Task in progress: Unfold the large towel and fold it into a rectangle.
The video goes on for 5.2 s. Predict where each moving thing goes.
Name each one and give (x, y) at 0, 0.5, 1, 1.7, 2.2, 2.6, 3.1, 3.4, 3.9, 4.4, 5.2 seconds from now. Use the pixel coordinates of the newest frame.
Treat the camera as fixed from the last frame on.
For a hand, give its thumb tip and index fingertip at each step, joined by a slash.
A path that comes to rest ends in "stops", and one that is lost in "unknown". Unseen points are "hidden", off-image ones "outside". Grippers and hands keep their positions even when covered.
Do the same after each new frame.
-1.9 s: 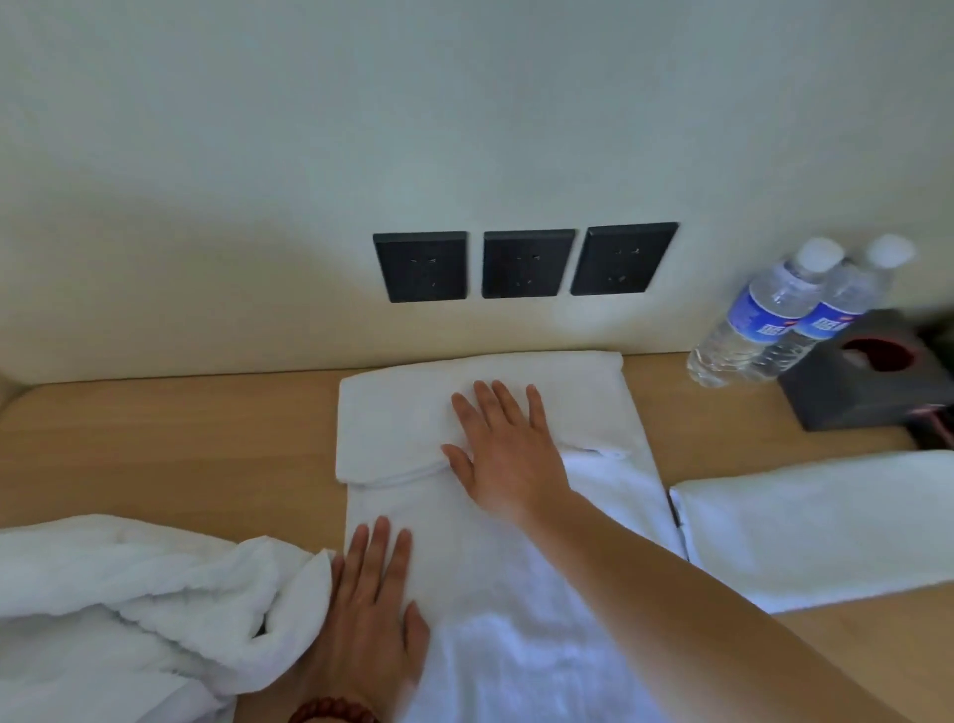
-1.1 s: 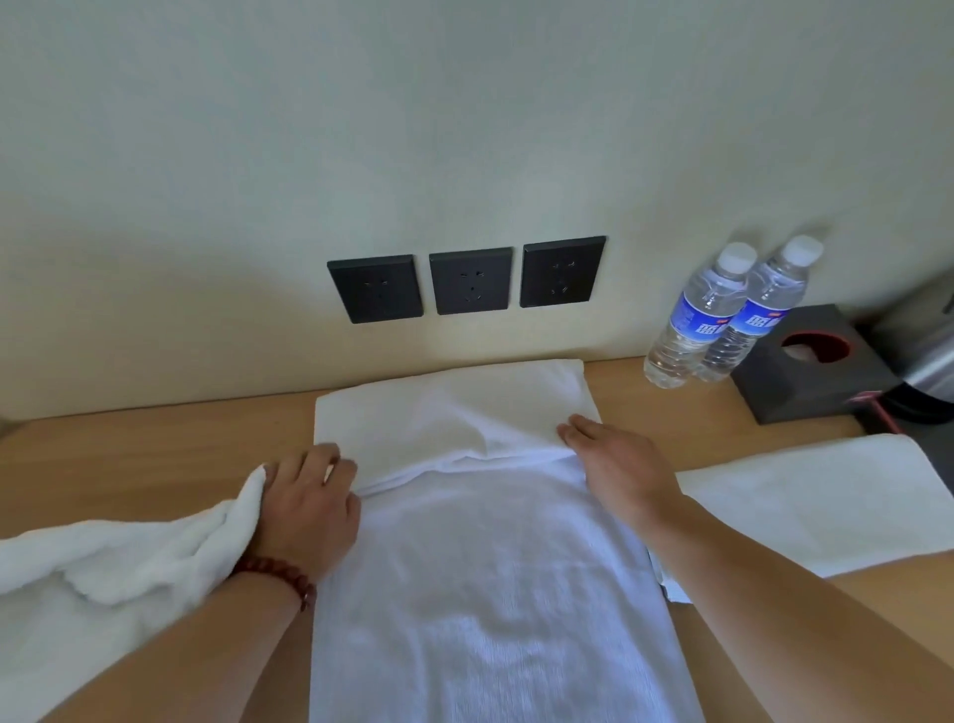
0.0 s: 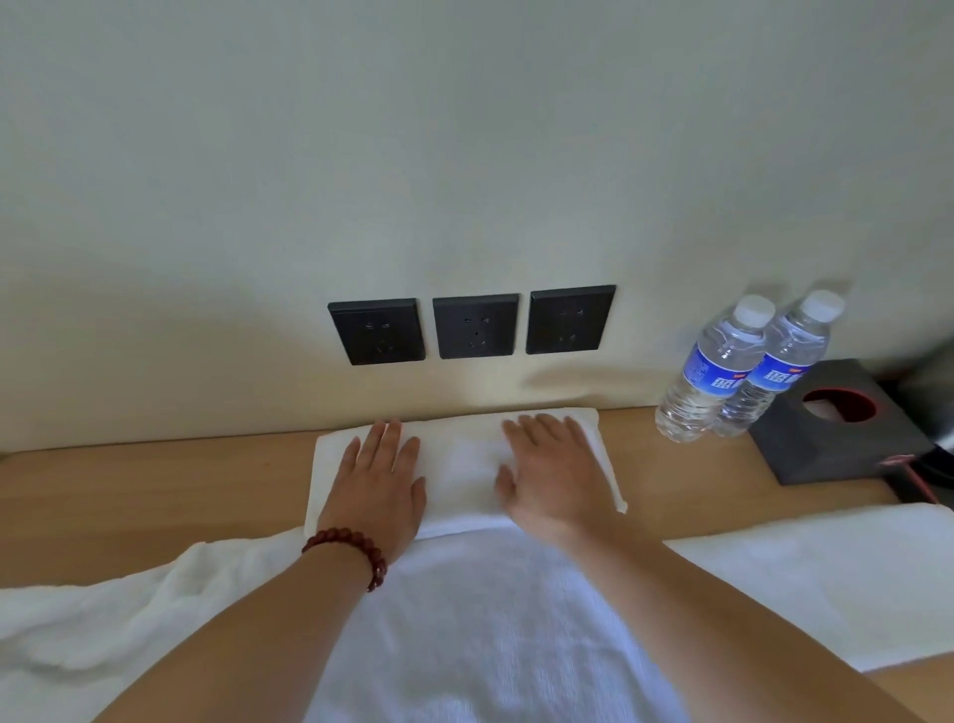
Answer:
large white towel: (477, 574) (469, 565) (484, 567) (482, 695) (486, 710) (488, 701) (488, 704) (489, 699) (491, 694) (490, 692) (489, 674)
left hand: (423, 472)/(414, 437) (438, 472)/(412, 423) (398, 473)/(357, 432) outside outside outside outside outside outside outside outside
right hand: (504, 469)/(509, 434) (492, 454)/(514, 411) (572, 455)/(592, 410) outside outside outside outside outside outside outside outside

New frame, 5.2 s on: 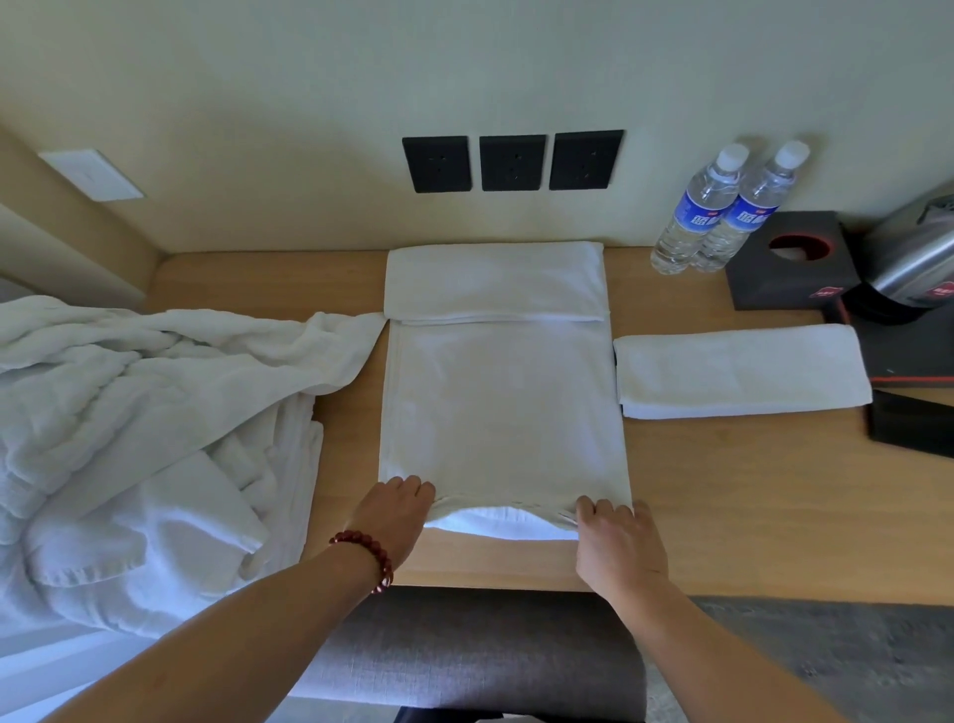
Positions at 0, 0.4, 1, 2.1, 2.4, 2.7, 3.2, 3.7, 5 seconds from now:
large white towel: (502, 391) (501, 391) (482, 452) (481, 450) (478, 432) (484, 414) (488, 403) stops
left hand: (423, 502)/(429, 490) (395, 518)/(410, 508) (348, 594)/(357, 590) (361, 442)/(360, 454) (370, 384)/(362, 391) (390, 338)/(383, 332) (408, 301)/(391, 296) (403, 310)/(391, 305) (467, 374)/(461, 332)
right hand: (615, 578)/(604, 551) (632, 571)/(612, 550) (586, 595)/(597, 611) (579, 484)/(581, 475) (574, 406)/(589, 413) (588, 352)/(597, 374) (595, 320)/(594, 334) (592, 326)/(601, 335) (498, 389)/(518, 352)

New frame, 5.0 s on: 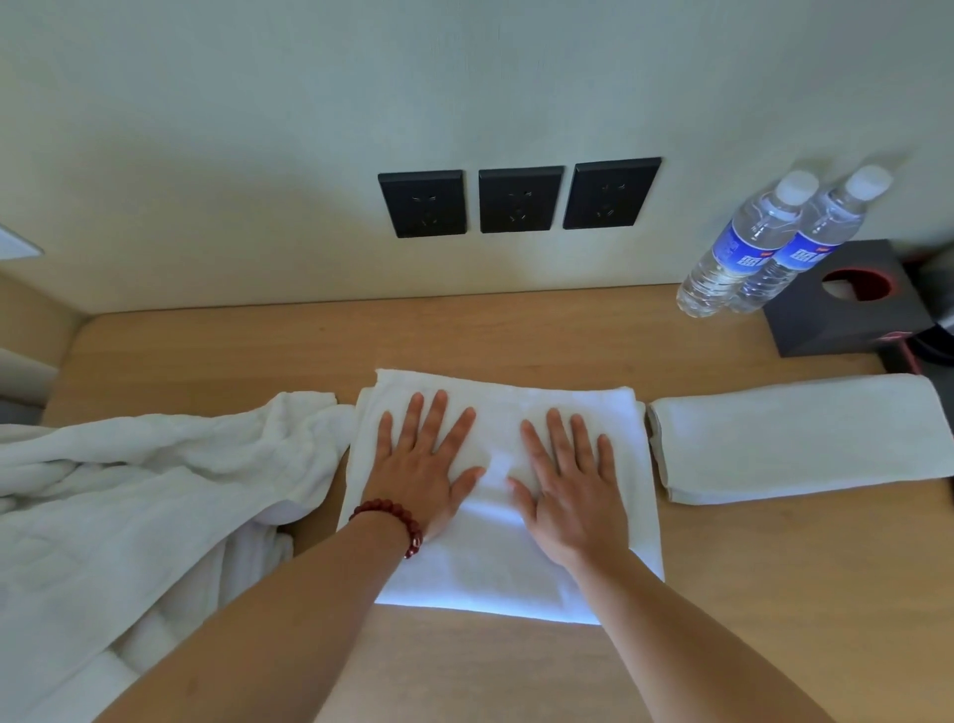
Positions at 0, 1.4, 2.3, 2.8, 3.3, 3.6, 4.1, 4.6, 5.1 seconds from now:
large white towel: (499, 496) (493, 471) (499, 472) (505, 469) (513, 501) (516, 547) (523, 582) (521, 572) (522, 572)
left hand: (474, 462)/(462, 405) (451, 455)/(434, 403) (374, 388)/(350, 395) (377, 395)/(357, 393) (369, 510)/(370, 517) (405, 615)/(389, 577) outside (407, 689)/(401, 690) (384, 562)/(360, 545)
right hand: (513, 477)/(533, 426) (531, 447)/(540, 394) (580, 358)/(606, 360) (608, 357)/(608, 354) (683, 459)/(684, 456) (728, 607)/(719, 614) (717, 699)/(735, 716) (708, 651)/(713, 669) (624, 496)/(631, 526)

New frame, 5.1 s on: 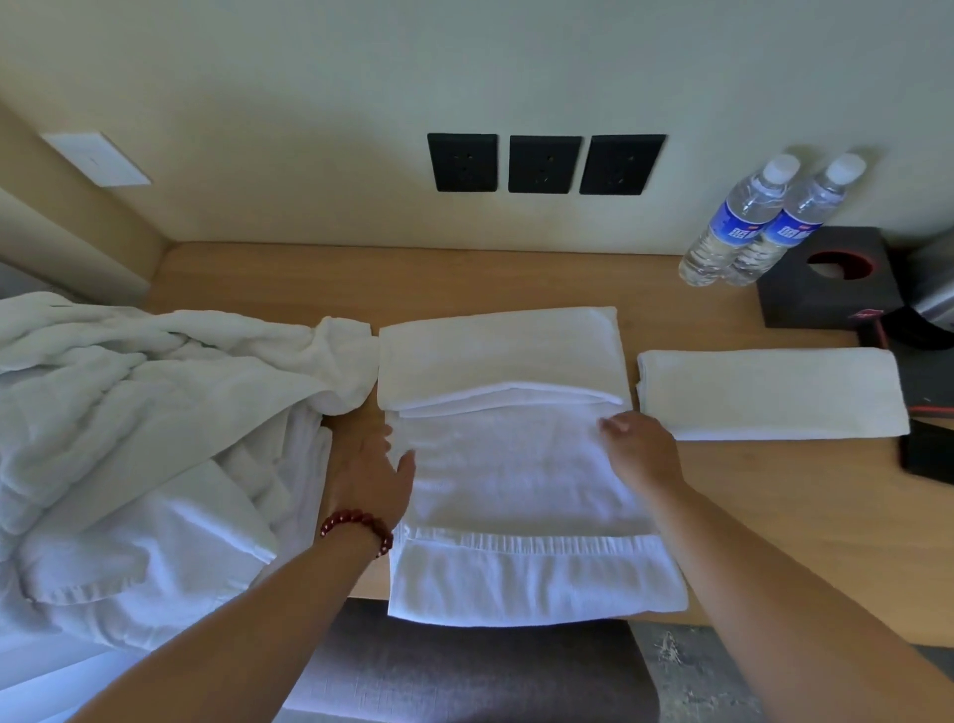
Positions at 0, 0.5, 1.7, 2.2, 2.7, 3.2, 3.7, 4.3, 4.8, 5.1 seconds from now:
left hand: (405, 449)/(387, 437) (388, 391)/(386, 403) (406, 404)/(416, 419) (437, 359)/(459, 375) (401, 404)/(403, 396) (402, 390)/(407, 390) (429, 365)/(449, 384) (426, 373)/(420, 377) (423, 389)/(416, 389) (419, 401)/(407, 403)
right hand: (605, 421)/(608, 446) (604, 361)/(614, 370) (608, 359)/(599, 348) (612, 365)/(605, 354) (609, 363)/(608, 361) (608, 356)/(605, 360) (607, 360)/(611, 361) (593, 376)/(598, 370) (630, 381)/(623, 375) (632, 391)/(624, 382)

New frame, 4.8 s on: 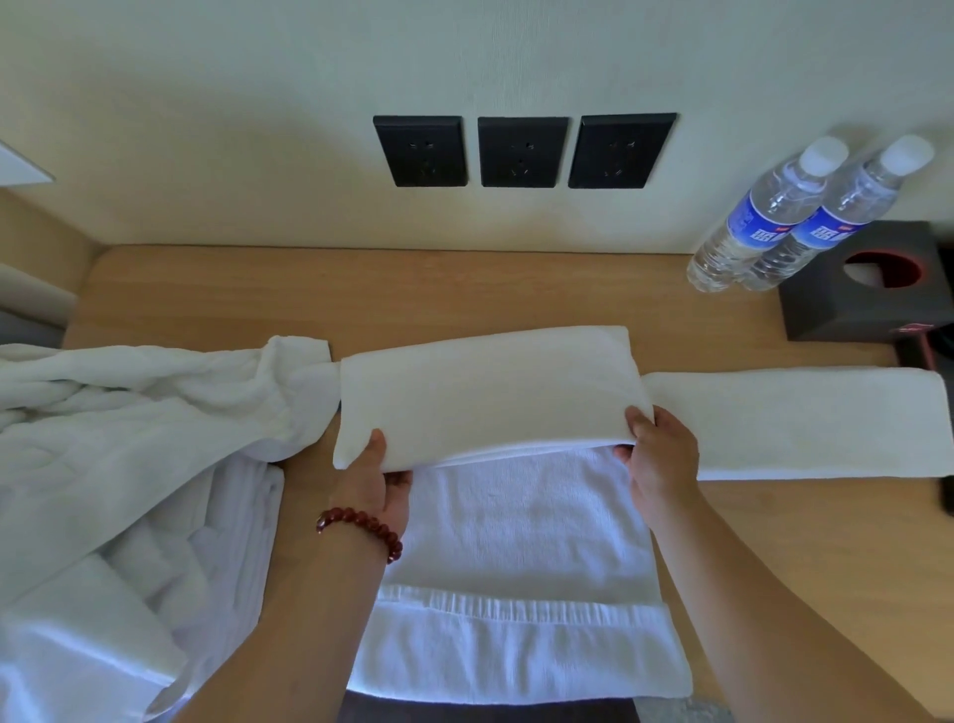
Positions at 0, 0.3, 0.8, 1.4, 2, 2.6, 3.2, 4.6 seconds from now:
large white towel: (510, 510) (507, 516) (508, 523) (511, 532) (501, 537) stops
left hand: (385, 427)/(379, 424) (380, 442)/(369, 440) (384, 462)/(371, 450) (395, 486)/(385, 499) (350, 522)/(333, 545) (415, 613)/(397, 599) (410, 640)/(389, 604) (363, 589)/(365, 578)
right hand: (630, 412)/(621, 406) (632, 426)/(623, 416) (638, 445)/(634, 433) (640, 487)/(630, 493) (594, 545)/(592, 507) (629, 632)/(643, 615) (645, 657)/(649, 653) (676, 594)/(678, 562)

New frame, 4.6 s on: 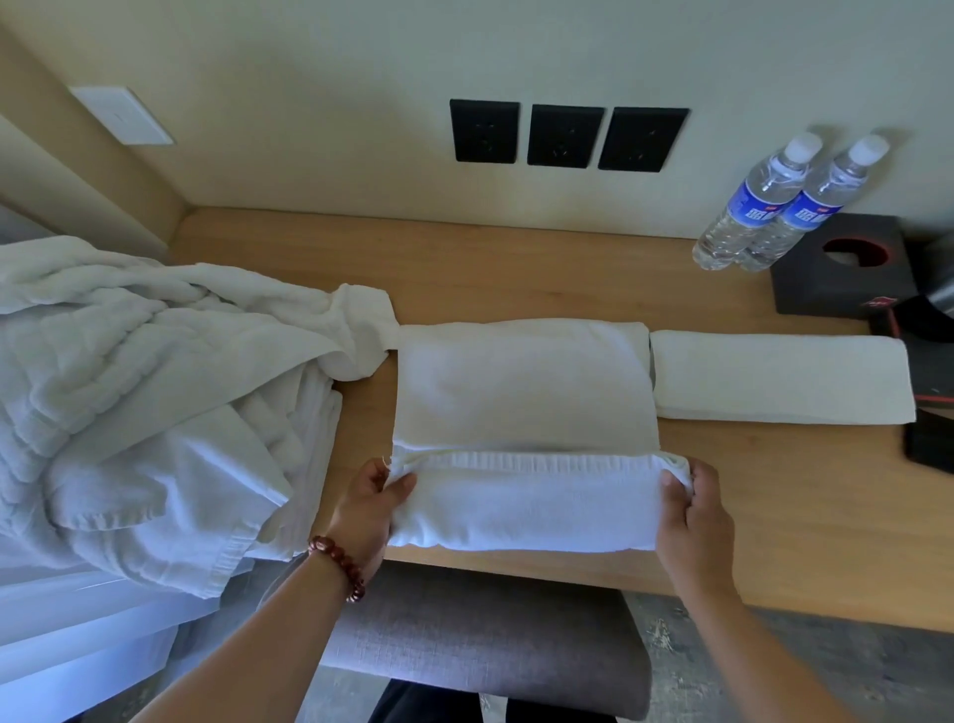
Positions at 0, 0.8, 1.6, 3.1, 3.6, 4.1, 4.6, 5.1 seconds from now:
large white towel: (526, 437) (528, 386) stops
left hand: (413, 479)/(413, 475) (422, 317)/(413, 321) (515, 351)/(504, 317) (499, 370)/(481, 328) (485, 376)/(471, 336) (481, 369)/(473, 329) (452, 329)/(443, 306) (455, 327)/(441, 299)
right hand: (674, 479)/(676, 466) (640, 315)/(646, 321) (530, 351)/(541, 318) (559, 380)/(584, 346) (563, 393)/(588, 352) (560, 379)/(585, 347) (486, 381)/(510, 346) (479, 372)/(511, 331)

